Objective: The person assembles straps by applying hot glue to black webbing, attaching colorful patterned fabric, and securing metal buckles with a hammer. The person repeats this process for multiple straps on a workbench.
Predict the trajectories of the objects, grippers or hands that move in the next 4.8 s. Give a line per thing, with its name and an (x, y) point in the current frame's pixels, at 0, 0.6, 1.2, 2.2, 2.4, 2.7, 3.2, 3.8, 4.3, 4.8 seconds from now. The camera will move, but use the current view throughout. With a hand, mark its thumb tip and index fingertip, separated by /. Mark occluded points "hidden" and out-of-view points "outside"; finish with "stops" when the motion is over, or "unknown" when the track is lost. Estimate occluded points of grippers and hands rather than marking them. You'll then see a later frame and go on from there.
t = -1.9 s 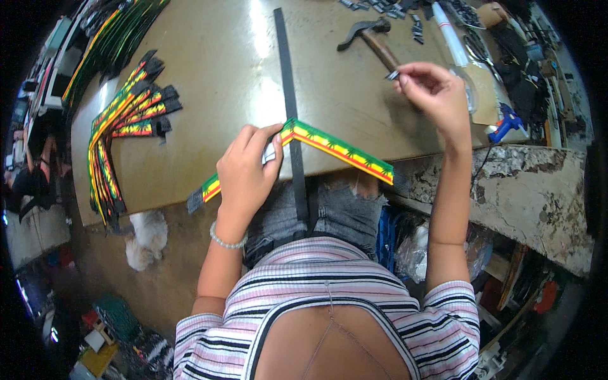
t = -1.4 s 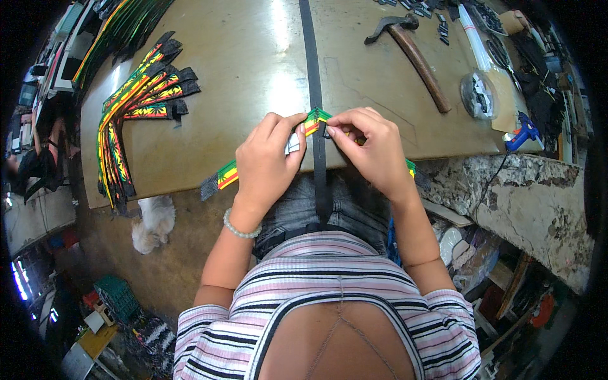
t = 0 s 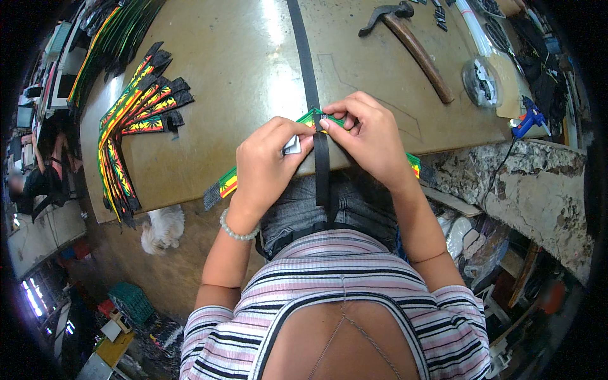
V-shaped colorful patterned strap with black backing: (316, 121) (319, 124) (316, 121) (316, 121) (319, 121) (318, 121) (318, 121) (315, 119) (317, 92) (328, 128)
long black webbing strip: (313, 104) (315, 94) (309, 87) (308, 85) (307, 76) (301, 73) (301, 73) (301, 73) (340, 65) (329, 93)
wooden-handled claw hammer: (410, 45) (410, 45) (410, 45) (410, 45) (410, 45) (405, 25) (376, 135) (427, 63) stops
bunch of black and white labels: (292, 145) (291, 135) (301, 142) (304, 141) (310, 138) (296, 136) (293, 137) (295, 139) (305, 135) (292, 136)
left hand: (312, 142)/(305, 130) (317, 129)/(301, 117) (317, 129)/(315, 107) (316, 128)/(315, 104) (315, 127)/(315, 103) (302, 121)/(300, 95) (286, 115)/(284, 88) (302, 136)/(294, 122) (316, 118)/(310, 115) (316, 126)/(307, 126)
right hand: (326, 124)/(329, 113) (311, 94)/(317, 94) (332, 98)/(336, 85) (357, 138)/(334, 123) (389, 82)/(388, 50) (412, 32)/(421, 44) (353, 161)/(364, 152) (446, 75)/(447, 59) (314, 90)/(309, 98) (326, 124)/(327, 120)

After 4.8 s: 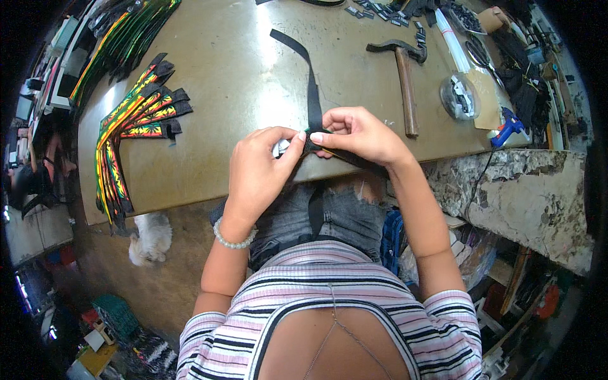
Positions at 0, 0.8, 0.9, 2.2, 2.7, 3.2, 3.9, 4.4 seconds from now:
V-shaped colorful patterned strap with black backing: (313, 141) (307, 136) (304, 135) (316, 136) (317, 139) (307, 135) (309, 112) (308, 111)
long black webbing strip: (314, 109) (305, 142) (305, 137) (312, 122) (311, 113) (304, 127) (307, 105) (311, 124)
bunch of black and white labels: (280, 147) (284, 144) (285, 143) hidden hidden hidden (296, 139) hidden
left hand: (302, 139)/(294, 139) (296, 131)/(290, 126) (296, 132)/(294, 125) (311, 148)/(317, 121) (309, 148)/(318, 124) (296, 140)/(306, 121) (321, 131)/(324, 117) (256, 254)/(279, 248)
right hand: (311, 137)/(312, 134) (315, 147)/(304, 125) (316, 151)/(304, 128) (325, 144)/(321, 134) (327, 162)/(320, 147) (313, 162)/(307, 148) (331, 139)/(337, 125) (413, 234)/(406, 241)

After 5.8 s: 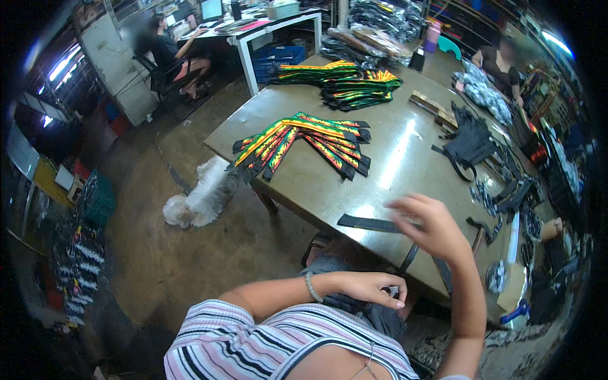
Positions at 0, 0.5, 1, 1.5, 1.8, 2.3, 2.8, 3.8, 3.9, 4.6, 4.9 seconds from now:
blue hot glue gun: (517, 313) (517, 313) (517, 313) (517, 313) (517, 313) (518, 311) (517, 316) (457, 232) (455, 230) (445, 250) (528, 284)
bunch of black and white labels: (390, 291) hidden hidden hidden hidden hidden hidden hidden hidden hidden (392, 214)
left hand: (401, 306)/(397, 304) (505, 312)/(505, 303) (497, 364)/(502, 357) outside (462, 349)/(473, 347) (401, 230)/(405, 225) (407, 233)/(410, 227) (409, 233)/(413, 227) (408, 233)/(412, 227) (408, 231)/(413, 223) (400, 194)/(414, 191)
right hand: (398, 220)/(396, 208) (461, 239)/(459, 238) (451, 229)/(457, 223) (443, 231)/(450, 226) (438, 231)/(444, 227) (513, 314)/(518, 327) (514, 309)/(517, 322) (450, 240)/(463, 228) (450, 239)/(461, 228) (445, 257)/(454, 247) (525, 280)/(524, 287)

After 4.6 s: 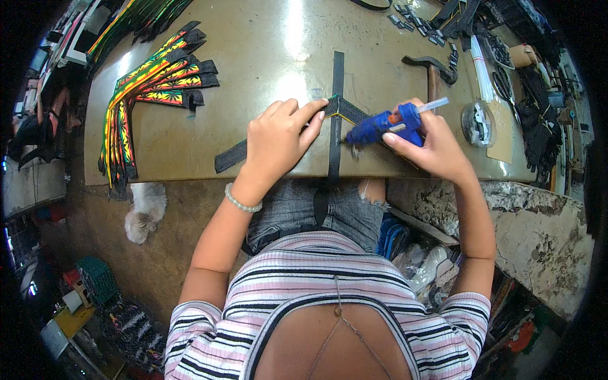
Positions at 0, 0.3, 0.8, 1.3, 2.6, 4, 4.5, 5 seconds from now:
V-shaped colorful patterned strap with black backing: (337, 106) (339, 108) (339, 108) (339, 108) (339, 108) (339, 108) (339, 108) (339, 121)
long black webbing strip: (336, 123) (336, 123) (336, 123) (336, 123) (336, 123) (336, 123) (339, 137) (357, 128)
blue hot glue gun: (388, 126) (522, 131) (513, 145) stops
bunch of black and white labels: hidden (274, 116) (319, 117) (295, 126) (295, 130) (312, 113) (317, 127) (319, 123)
white printed label: hidden hidden (340, 109) (331, 140) (348, 134) (335, 108) (338, 118) (338, 115)
left hand: (320, 115)/(322, 100) (264, 84)/(291, 62) (326, 93)/(325, 64) (282, 79)/(301, 57) (335, 135)/(332, 127) (328, 112)/(318, 105) (329, 122)/(325, 118) (329, 121)/(326, 116)
right hand: (393, 132)/(401, 109) (516, 124)/(516, 130) (341, 121)/(337, 106) (343, 150)/(345, 140) (355, 136)/(347, 124) (359, 156)/(365, 139) (342, 180)/(335, 160) (357, 119)/(349, 111)

